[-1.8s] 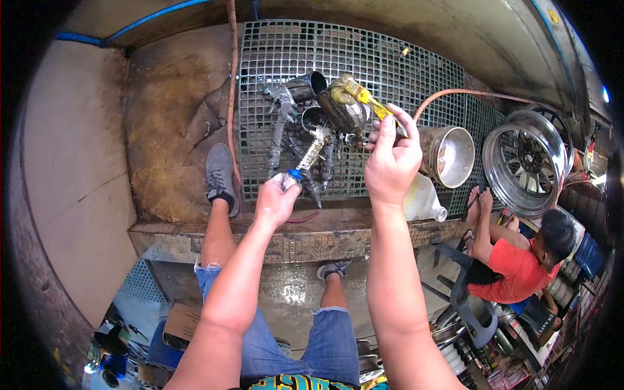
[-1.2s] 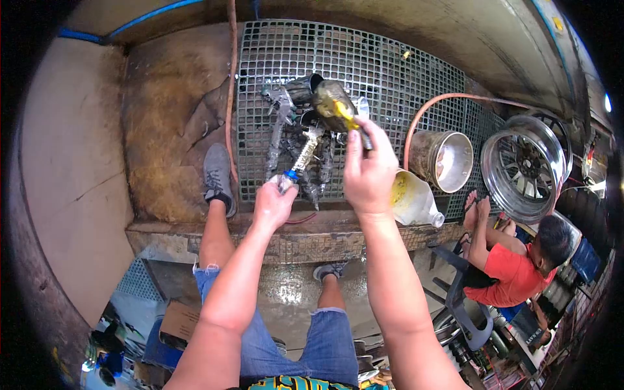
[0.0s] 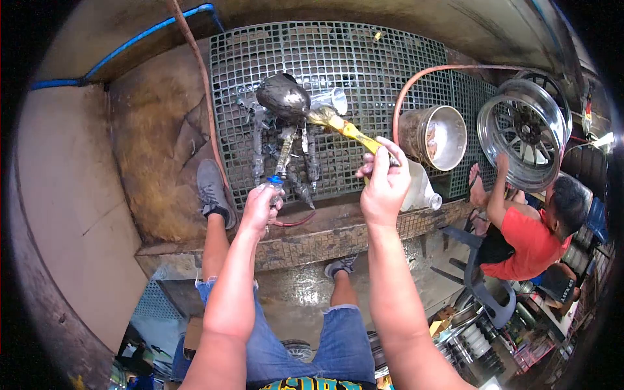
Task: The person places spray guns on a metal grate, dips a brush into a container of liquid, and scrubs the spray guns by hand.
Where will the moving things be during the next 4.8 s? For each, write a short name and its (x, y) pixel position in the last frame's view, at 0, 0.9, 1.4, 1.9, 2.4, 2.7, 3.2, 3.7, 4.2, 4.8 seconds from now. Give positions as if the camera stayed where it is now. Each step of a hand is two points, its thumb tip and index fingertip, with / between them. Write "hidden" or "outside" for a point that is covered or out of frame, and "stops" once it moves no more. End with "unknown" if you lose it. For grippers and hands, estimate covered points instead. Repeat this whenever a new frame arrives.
yellow-handled paintbrush: (353, 133) (366, 123) (360, 96) (355, 118) (347, 91) (358, 121) (348, 143) (340, 144) (366, 149) (320, 155)
metal spray gun with blue collar: (289, 131) (300, 127) (327, 142) (315, 143) (309, 142) (311, 140) (304, 134) (314, 134) (324, 128) (313, 121)
left hand: (276, 189)/(281, 193) (282, 189)/(291, 198) (294, 212)/(291, 212) (291, 214)/(293, 217) (286, 216)/(291, 222) (287, 210)/(293, 219) (290, 200)/(295, 211) (300, 196)/(301, 203) (307, 190)/(302, 193) (291, 181)/(281, 182)
right hand: (379, 148)/(377, 138) (397, 147)/(397, 133) (386, 101)/(384, 96) (377, 124)/(372, 116) (373, 93)/(368, 90) (383, 128)/(377, 121) (374, 159)/(372, 148) (361, 171)/(361, 157) (383, 174)/(382, 164) (336, 178)/(337, 164)

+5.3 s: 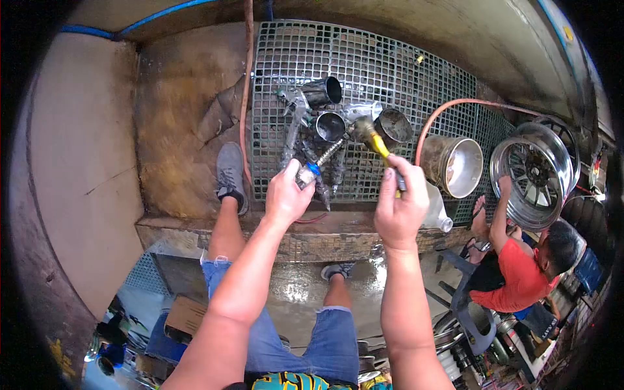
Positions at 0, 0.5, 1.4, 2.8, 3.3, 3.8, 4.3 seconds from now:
yellow-handled paintbrush: (380, 146) (389, 145) (422, 185) (381, 133) (402, 126) (417, 144) (412, 123)
metal spray gun with blue collar: (350, 136) (359, 146) (365, 148) (356, 127) (360, 135) (365, 137) (372, 142)
left hand: (312, 182)/(300, 174) (316, 188)/(305, 176) (312, 189)/(305, 181) (312, 179)/(302, 162) (311, 184)/(302, 165) (313, 186)/(304, 166) (318, 188)/(311, 167)
right hand: (390, 172)/(392, 158) (402, 168)/(404, 160) (437, 206)/(438, 196) (388, 156)/(391, 143) (422, 139)/(417, 132) (436, 153)/(432, 149) (433, 121)/(434, 122)

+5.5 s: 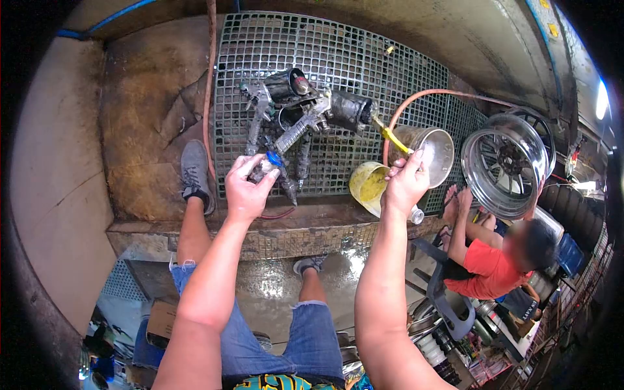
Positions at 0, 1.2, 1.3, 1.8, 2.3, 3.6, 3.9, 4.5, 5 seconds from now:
yellow-handled paintbrush: (390, 136) (386, 120) (377, 126) (374, 131) (399, 126) (396, 125) (383, 150) (387, 154) (386, 200)
metal spray gun with blue collar: (318, 110) (305, 111) (304, 114) (303, 113) (305, 112) (309, 119) (305, 115) (318, 119) (297, 113)
right hand: (420, 151)/(407, 152) (404, 126)/(396, 127) (398, 131)/(394, 129) (385, 140)/(383, 137) (419, 137)/(408, 136) (427, 138)/(412, 138) (405, 166)/(400, 158) (414, 164)/(399, 170) (405, 222)/(399, 214)

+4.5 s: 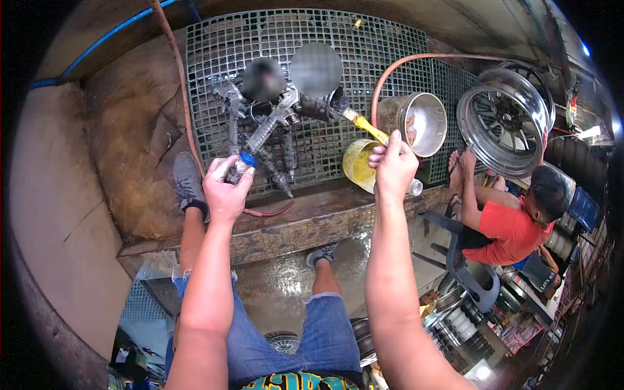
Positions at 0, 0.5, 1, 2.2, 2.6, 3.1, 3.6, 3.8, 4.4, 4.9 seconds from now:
yellow-handled paintbrush: (366, 126) (377, 176) (368, 168) (264, 122) (281, 118) (261, 105) (276, 108) (270, 97) (367, 174) (369, 167)
metal spray gun with blue collar: (286, 105) (264, 104) (239, 97) (250, 102) (221, 93) (216, 93) (218, 97) (219, 99) (214, 94) (223, 97)
left hand: (250, 171)/(239, 160) (247, 166)/(245, 159) (229, 158)/(250, 161) (238, 161)/(255, 167) (217, 156)/(234, 159) (215, 157)/(231, 160) (217, 159)/(233, 162) (219, 159)/(233, 162) (215, 158)/(229, 160) (222, 159)/(233, 164)
right hand: (396, 131)/(382, 140) (402, 196)/(395, 189) (369, 169)/(370, 173) (281, 146)/(281, 132) (295, 122)/(295, 117) (269, 101)/(273, 101) (285, 97)/(293, 95) (282, 94)/(287, 93) (378, 189)/(378, 182) (376, 170)/(375, 169)

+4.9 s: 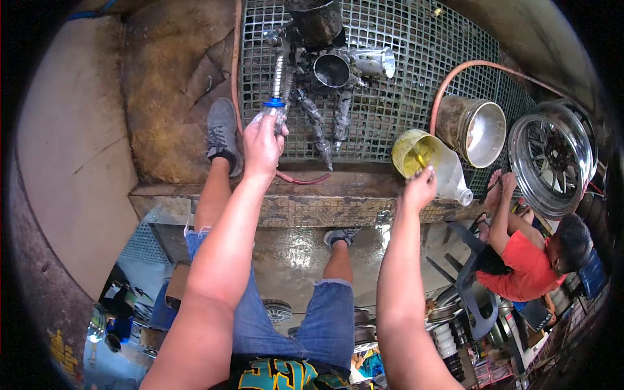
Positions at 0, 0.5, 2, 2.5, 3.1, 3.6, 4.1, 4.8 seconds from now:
yellow-handled paintbrush: (421, 161) (352, 123) (307, 113) (341, 153) (425, 188) (416, 175) (414, 181) (343, 146)
metal spray gun with blue collar: (288, 43) (271, 40) (276, 45) (296, 43) (396, 97) (392, 115) (383, 126) (383, 126)
left hand: (271, 111)/(282, 120) (258, 106)/(272, 110) (260, 110)/(272, 116) (274, 108)/(278, 121) (367, 152)/(354, 151) (369, 169)/(361, 165) (344, 193)/(339, 183) (329, 209)/(325, 204)
right hand: (429, 166)/(427, 165) (364, 148)/(365, 135) (313, 141)/(315, 130) (346, 180)/(350, 170) (417, 213)/(426, 203) (412, 187)/(416, 182) (416, 194)/(418, 185) (365, 149)/(357, 148)

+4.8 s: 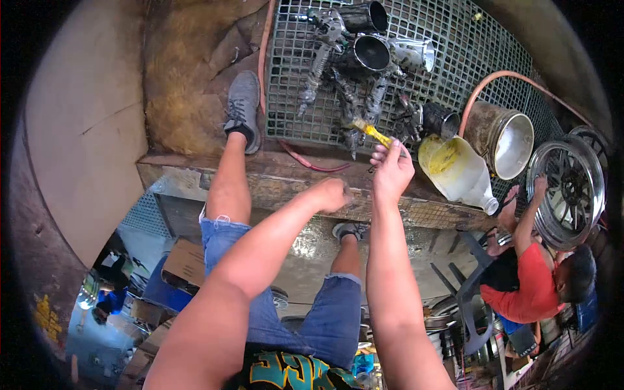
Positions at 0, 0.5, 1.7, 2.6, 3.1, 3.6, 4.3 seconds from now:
yellow-handled paintbrush: (374, 134) (370, 131) (438, 177) (448, 197) (374, 126) (360, 108) (344, 137)
grimy gray metal spray gun: (343, 75) (343, 75) (341, 80) (328, 90) stops
left hand: (349, 199)/(345, 194) (358, 164)/(338, 146) (332, 146)/(333, 143) (252, 143)/(234, 134) (327, 208)/(318, 204) (324, 206)/(313, 202) (243, 155)/(240, 143)
right hand: (397, 140)/(388, 138) (385, 141)/(384, 134) (445, 193)/(443, 186) (455, 228)/(451, 215) (399, 145)/(391, 137) (380, 122)/(371, 118) (362, 148)/(357, 143)

